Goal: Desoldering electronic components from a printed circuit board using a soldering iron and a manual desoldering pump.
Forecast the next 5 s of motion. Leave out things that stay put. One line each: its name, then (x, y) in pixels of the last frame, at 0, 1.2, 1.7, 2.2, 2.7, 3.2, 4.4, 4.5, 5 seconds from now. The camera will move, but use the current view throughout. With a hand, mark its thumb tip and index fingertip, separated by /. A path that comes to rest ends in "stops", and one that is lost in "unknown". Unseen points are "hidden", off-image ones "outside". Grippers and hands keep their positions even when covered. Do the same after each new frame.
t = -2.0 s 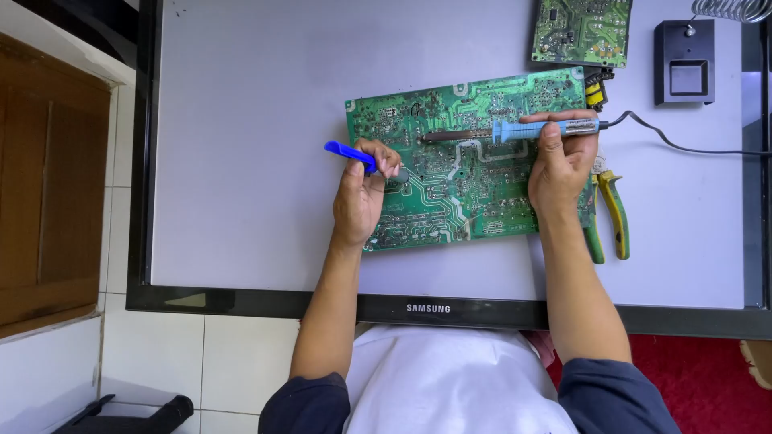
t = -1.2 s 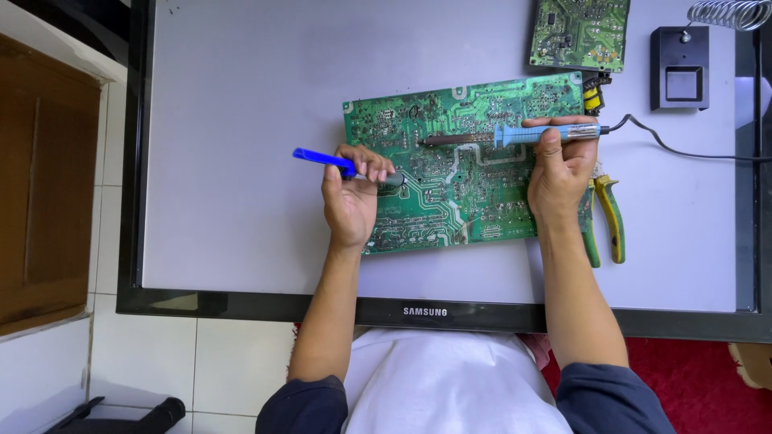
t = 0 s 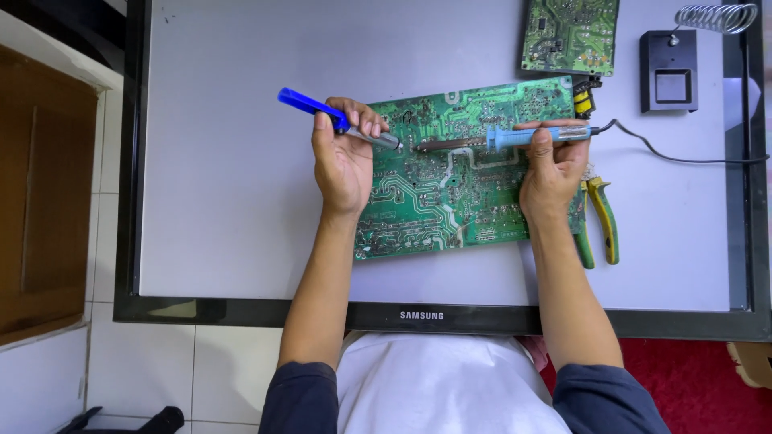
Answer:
blue and silver desoldering pump: (345, 123) (364, 120) (362, 120) (374, 119) (405, 118) (355, 153) (357, 155) (350, 154) (309, 149)
left hand: (315, 114)/(351, 121) (344, 111)/(375, 120) (341, 112)/(373, 121) (358, 110)/(385, 120) (427, 132)/(427, 127) (305, 154)/(365, 163) (340, 149)/(369, 160) (327, 143)/(361, 154) (275, 132)/(305, 145)
right hand: (544, 130)/(550, 125) (524, 143)/(543, 141) (536, 131)/(552, 132) (550, 130)/(561, 134) (554, 127)/(563, 135) (550, 127)/(555, 129) (541, 129)/(555, 130) (536, 126)/(549, 126) (543, 114)/(552, 114)

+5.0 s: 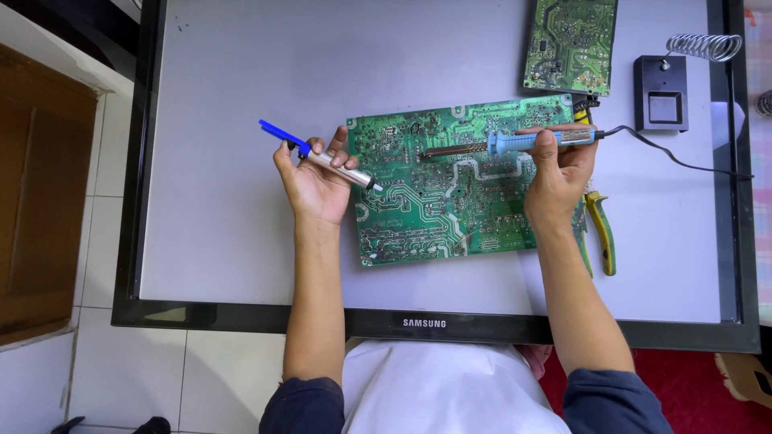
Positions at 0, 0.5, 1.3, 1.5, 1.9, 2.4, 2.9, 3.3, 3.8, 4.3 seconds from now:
light blue soldering iron: (507, 143) (507, 143) (507, 150) (509, 153) (507, 155) (512, 138) (506, 134) (484, 128) (492, 134) (500, 169)
right hand: (548, 130)/(556, 130) (550, 131)/(557, 131) (550, 140)/(556, 141) (543, 146)/(555, 145) (538, 147)/(555, 148) (557, 118)/(564, 118) (537, 116)/(551, 114) (493, 120)/(501, 111) (507, 103)/(520, 113) (508, 157)/(504, 157)

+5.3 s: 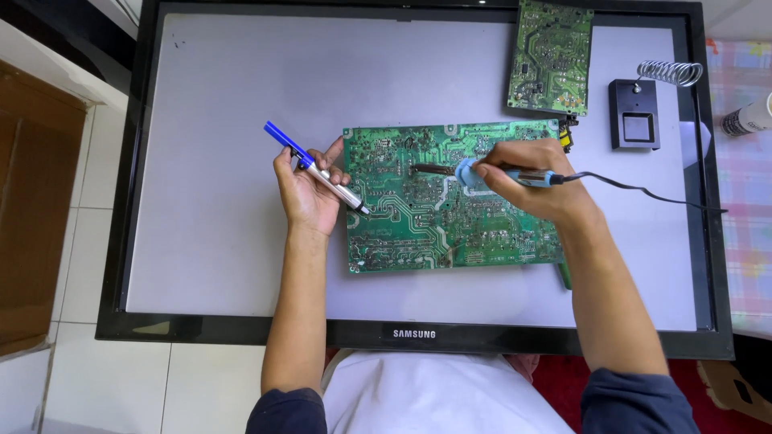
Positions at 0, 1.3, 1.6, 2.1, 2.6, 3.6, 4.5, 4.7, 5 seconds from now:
light blue soldering iron: (479, 172) (489, 180) (492, 183) (487, 179) (480, 164) (492, 181) (488, 193) stops
blue and silver desoldering pump: (315, 169) (315, 168) (316, 168) (316, 166) (315, 168) (307, 143) (394, 132) (394, 132) (400, 134)
left hand: (285, 145)/(318, 168) (288, 145)/(321, 166) (288, 145)/(320, 165) (288, 144)/(321, 166) (287, 145)/(321, 168) (264, 125)/(314, 139) (378, 113)/(406, 134) (379, 114)/(407, 134) (385, 116)/(412, 137)
right hand: (477, 167)/(482, 179) (495, 172)/(498, 186) (502, 173)/(503, 189) (492, 174)/(495, 180) (483, 152)/(489, 173) (506, 168)/(501, 185) (505, 186)/(495, 193) (506, 187)/(497, 193) (508, 188)/(502, 196)

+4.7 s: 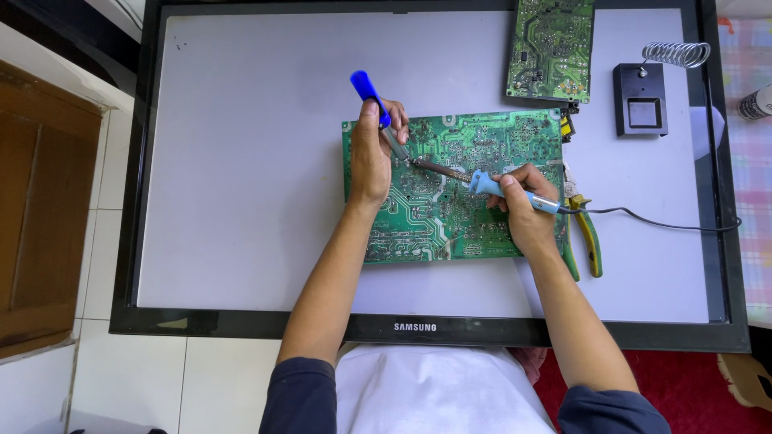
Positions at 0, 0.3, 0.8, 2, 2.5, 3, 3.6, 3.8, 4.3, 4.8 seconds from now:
light blue soldering iron: (485, 183) (489, 184) (496, 186) (498, 183) (492, 145) (493, 153) (490, 164) (490, 166) (487, 175) (487, 173)
blue and silver desoldering pump: (385, 122) (391, 124) (390, 134) (355, 122) (353, 175) (363, 171) (361, 172) (360, 170) (344, 142) (349, 138)
left hand: (369, 104)/(398, 124) (375, 107)/(404, 127) (374, 124)/(401, 143) (349, 115)/(371, 115) (305, 159)/(358, 183) (355, 166)/(375, 176) (345, 164)/(374, 173) (344, 161)/(373, 172) (327, 137)/(359, 147) (333, 128)/(362, 140)
right hand: (503, 176)/(494, 183) (505, 177)/(499, 186) (515, 177)/(508, 186) (519, 175)/(512, 180) (523, 124)/(509, 136) (519, 136)/(518, 145) (515, 163)/(516, 162) (513, 169)/(515, 167) (505, 183)/(506, 178) (508, 177)/(508, 173)

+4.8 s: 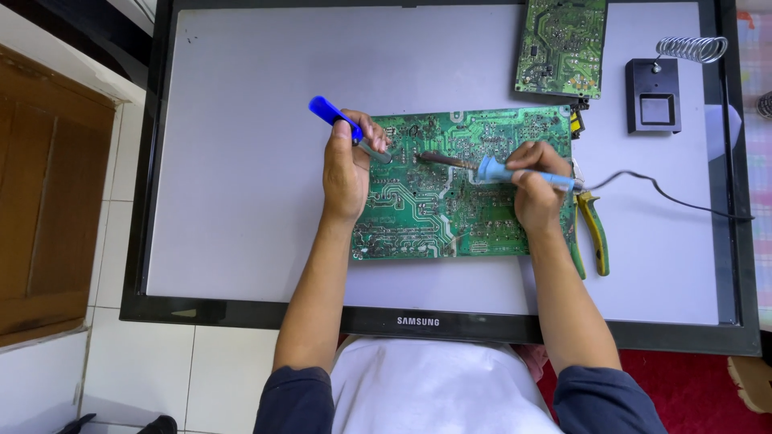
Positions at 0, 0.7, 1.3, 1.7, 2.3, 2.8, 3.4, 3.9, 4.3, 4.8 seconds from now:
light blue soldering iron: (495, 170) (502, 138) (502, 141) (503, 142) (501, 151) (503, 147) (479, 155) (455, 114) (484, 138) (483, 177)
blue and silver desoldering pump: (356, 134) (324, 159) stops
left hand: (339, 124)/(368, 135) (285, 147)/(314, 150) (292, 146)/(322, 145) (295, 142)/(328, 136) (291, 143)/(326, 140) (293, 144)/(326, 141) (292, 143)/(326, 143) stops
right hand: (515, 175)/(515, 170) (539, 124)/(520, 127) (534, 127)/(525, 131) (531, 128)/(524, 132) (524, 143)/(521, 145) (532, 136)/(518, 138) (489, 153)/(488, 155) (464, 84)/(466, 107) (520, 113)/(507, 130) (508, 156)/(499, 183)

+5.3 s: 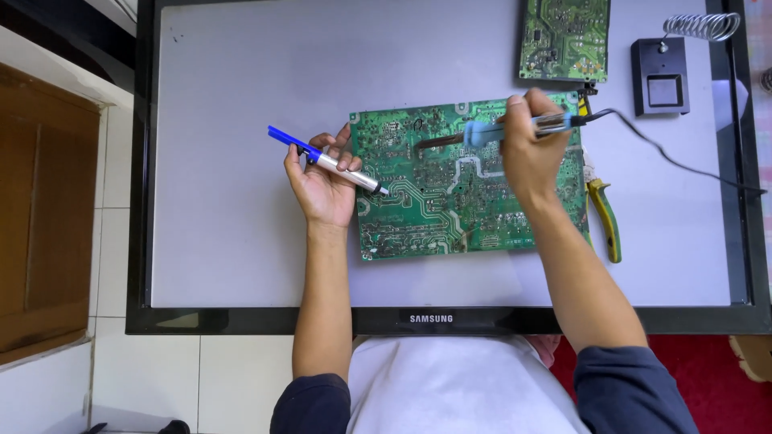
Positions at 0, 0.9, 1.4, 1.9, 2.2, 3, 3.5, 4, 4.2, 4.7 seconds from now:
light blue soldering iron: (487, 133) (489, 167) (465, 157) (476, 169) (477, 156) (525, 165) (527, 171) (527, 160) (511, 146) (502, 157)
blue and silver desoldering pump: (327, 162) (326, 163) (326, 162) (325, 161) (326, 161) (379, 107) (410, 111) (337, 124) (345, 163) (351, 158)
left hand: (295, 146)/(327, 144) (292, 146)/(327, 147) (292, 145)/(326, 146) (292, 144)/(325, 149) (292, 144)/(326, 146) (362, 89)/(393, 102) (413, 118)/(432, 121) (308, 113)/(348, 112) (284, 159)/(352, 176) (340, 149)/(364, 162)
right hand: (517, 98)/(508, 126) (523, 149)/(506, 173) (485, 132)/(485, 168) (502, 148)/(490, 178) (505, 128)/(496, 160) (565, 147)/(552, 169) (567, 154)/(553, 174) (570, 139)/(558, 160) (546, 119)/(539, 144) (529, 144)/(530, 159)

